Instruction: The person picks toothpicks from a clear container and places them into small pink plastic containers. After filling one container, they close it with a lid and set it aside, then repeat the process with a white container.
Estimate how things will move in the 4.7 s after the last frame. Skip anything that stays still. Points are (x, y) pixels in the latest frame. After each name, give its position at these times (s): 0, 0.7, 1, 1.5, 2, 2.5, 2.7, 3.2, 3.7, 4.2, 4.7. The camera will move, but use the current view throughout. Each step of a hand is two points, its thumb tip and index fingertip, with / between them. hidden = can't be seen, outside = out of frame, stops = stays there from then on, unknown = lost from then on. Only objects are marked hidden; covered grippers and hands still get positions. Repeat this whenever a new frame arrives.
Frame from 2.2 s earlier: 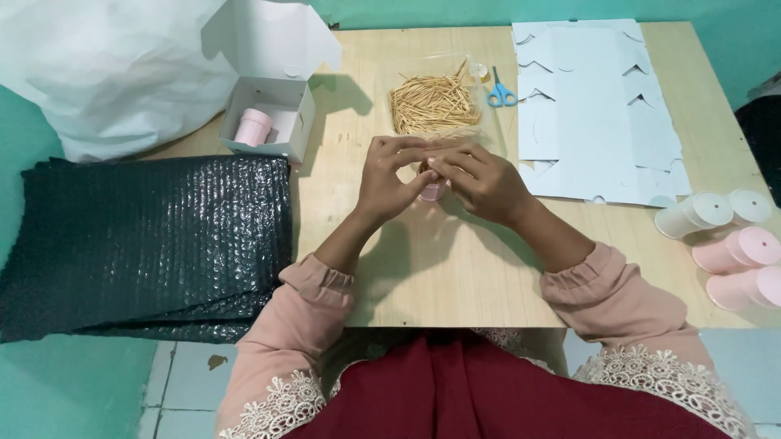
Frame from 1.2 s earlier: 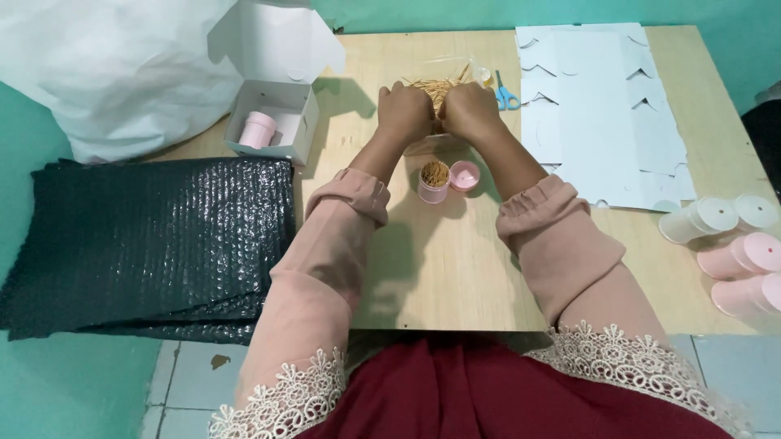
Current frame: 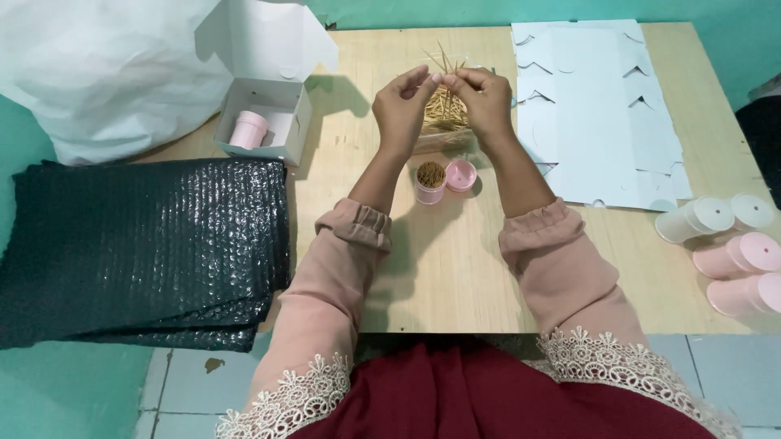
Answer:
small bunch of toothpicks: (443, 69) (432, 66) (438, 84) (438, 160) (426, 176) hidden hidden hidden hidden hidden hidden
small bunch of toothpicks: hidden hidden hidden hidden hidden hidden hidden hidden (437, 101) (431, 76) (426, 75)
left hand: (439, 76)/(426, 66) (438, 71)/(433, 65) (443, 100)/(439, 89) (442, 170)/(441, 159) (420, 176)/(428, 155) (421, 149)/(418, 128) (420, 120)/(424, 105) (420, 119)/(420, 118) (420, 98)/(425, 78) (429, 77)/(414, 68) (428, 74)/(426, 69)
right hand: (442, 77)/(439, 78) (440, 91)/(439, 74) (445, 82)/(444, 55) (436, 150)/(434, 140) (443, 176)/(425, 176) (469, 146)/(443, 142) (451, 113)/(444, 108) (438, 115)/(440, 119) (444, 110)/(447, 124) (433, 85)/(434, 87) (433, 90)/(434, 81)

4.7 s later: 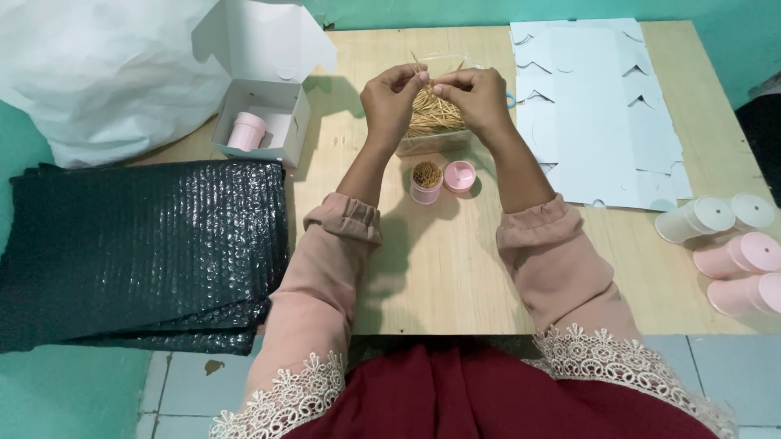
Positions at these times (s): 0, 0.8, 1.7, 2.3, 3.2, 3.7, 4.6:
small bunch of toothpicks: (425, 74) (428, 95) (430, 159) (426, 170) hidden hidden hidden
left hand: (426, 74)/(424, 68) (435, 107)/(404, 46) (427, 169)/(428, 111) (418, 185)/(424, 145) (422, 159)/(426, 136) (417, 126)/(414, 119) (406, 70)/(396, 68)
right hand: (431, 90)/(432, 81) (430, 89)/(425, 69) (428, 157)/(422, 149) (458, 166)/(428, 158) (443, 156)/(424, 146) (437, 122)/(438, 119) (436, 84)/(437, 86)

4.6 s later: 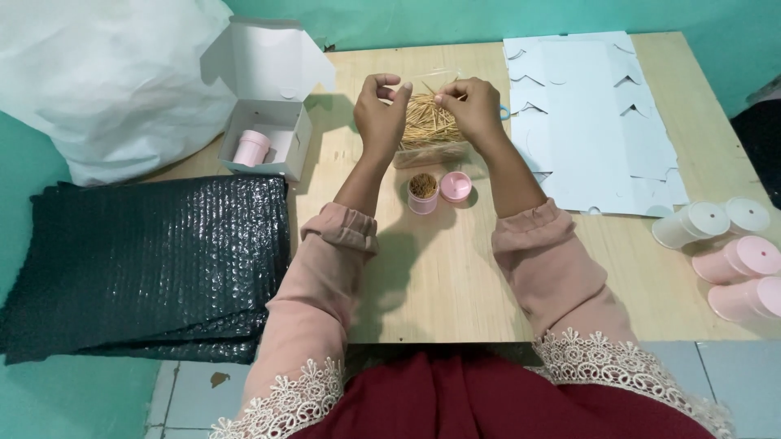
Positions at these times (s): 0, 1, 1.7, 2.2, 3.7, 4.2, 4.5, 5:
pink plastic lid: (455, 185) (455, 185) (455, 185) (455, 185) (451, 181) (458, 173) (466, 143) (437, 170)
small bunch of toothpicks: (433, 94) (422, 76) (420, 74) (421, 91) hidden hidden hidden hidden
left hand: (405, 85)/(396, 83) (425, 76)/(420, 68) (423, 79)/(398, 43) (427, 98)/(400, 56) (424, 181)/(423, 156) (434, 204)/(430, 152) (431, 200)/(428, 165) (441, 210)/(425, 143)
right hand: (435, 98)/(436, 99) (433, 97)/(430, 77) (426, 98)/(427, 79) (438, 91)/(434, 68) (466, 169)/(442, 158) (445, 191)/(450, 151) (457, 151)/(467, 117) (432, 182)/(455, 166)

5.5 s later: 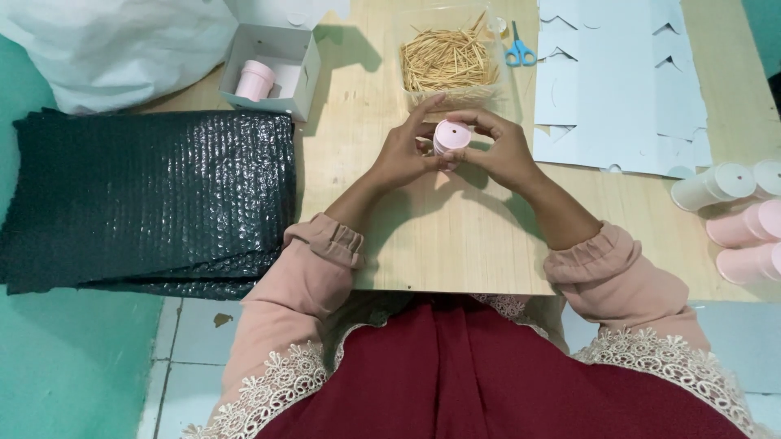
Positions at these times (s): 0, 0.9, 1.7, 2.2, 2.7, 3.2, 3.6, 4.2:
pink plastic toothpick container: (447, 150) (446, 155) (448, 157) (449, 159) (450, 159) (447, 160) (442, 162) (442, 167)
pink plastic lid: (453, 134) (454, 139) (453, 138) (453, 139) (454, 139) (455, 144) (448, 148) (446, 154)
left hand: (454, 167)/(446, 94) (448, 131)/(454, 105) (449, 129)/(451, 102) (436, 127)/(451, 104) (434, 123)/(443, 99) (450, 183)/(445, 109) (455, 177)/(455, 143) (456, 184)/(449, 107)
right hand: (442, 157)/(448, 114) (446, 158)/(450, 122) (460, 123)/(444, 127) (470, 122)/(446, 121) (471, 121)/(445, 114) (437, 157)/(450, 116) (431, 166)/(437, 127) (439, 174)/(431, 136)

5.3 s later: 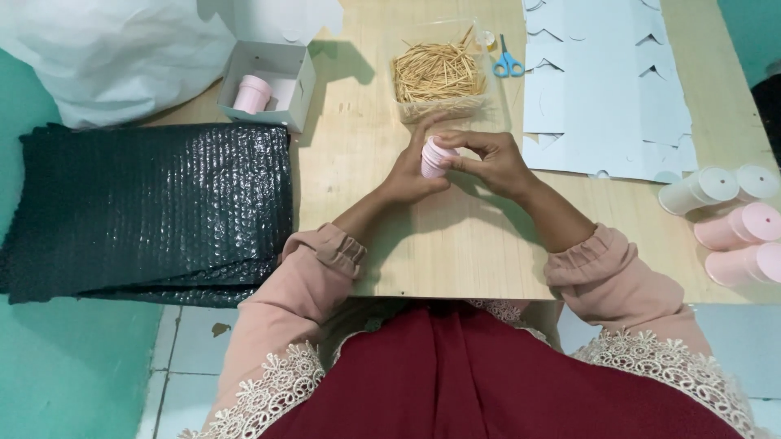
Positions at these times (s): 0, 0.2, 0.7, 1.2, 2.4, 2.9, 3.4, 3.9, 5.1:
pink plastic toothpick container: (434, 163) (434, 164) (417, 163) (425, 165) (415, 101) (372, 92) (255, 107) (215, 113) (225, 128)
pink plastic lid: (439, 149) (440, 150) (419, 134) (426, 138) (418, 77) (371, 64) (241, 80) (192, 93) (226, 126)
left hand: (449, 182)/(446, 108) (446, 185)/(449, 119) (426, 161)/(412, 126) (410, 124)/(426, 118) (398, 86)/(400, 75) (360, 71)/(365, 62) (247, 85)/(253, 75) (221, 102)/(212, 95) (229, 111)/(231, 116)
right hand: (445, 163)/(440, 144) (443, 167)/(438, 145) (436, 167)/(431, 124) (416, 189)/(430, 130) (420, 105)/(441, 73) (381, 94)/(398, 60) (270, 103)/(282, 69) (227, 102)/(224, 68) (246, 137)/(231, 109)

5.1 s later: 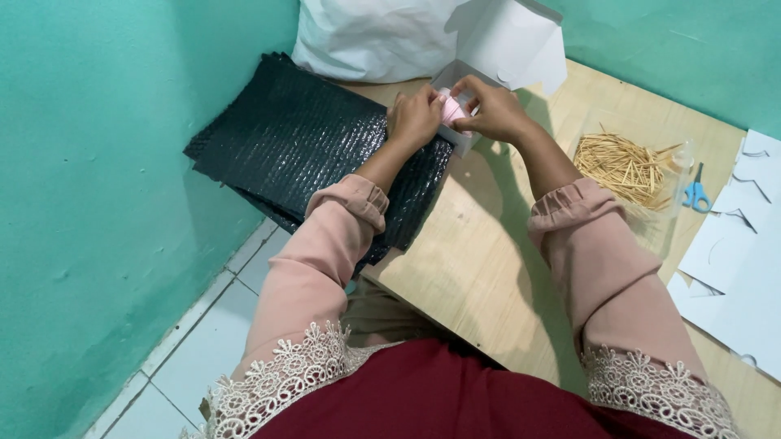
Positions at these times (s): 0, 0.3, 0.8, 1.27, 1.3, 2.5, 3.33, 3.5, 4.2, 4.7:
pink plastic toothpick container: (450, 112) (450, 115) (451, 118) (458, 118) (459, 118) (537, 137) stops
pink plastic lid: (455, 112) (456, 116) (457, 119) (463, 117) (464, 117) (532, 132) stops
left hand: (442, 97)/(437, 102) (440, 95)/(435, 96) (443, 115)/(442, 108) (451, 110)/(454, 104) (452, 110)/(455, 103) outside outside outside outside outside
right hand: (450, 127)/(452, 98) (456, 131)/(455, 102) (462, 131)/(460, 113) (468, 111)/(466, 105) (469, 109)/(467, 103) outside outside outside outside outside

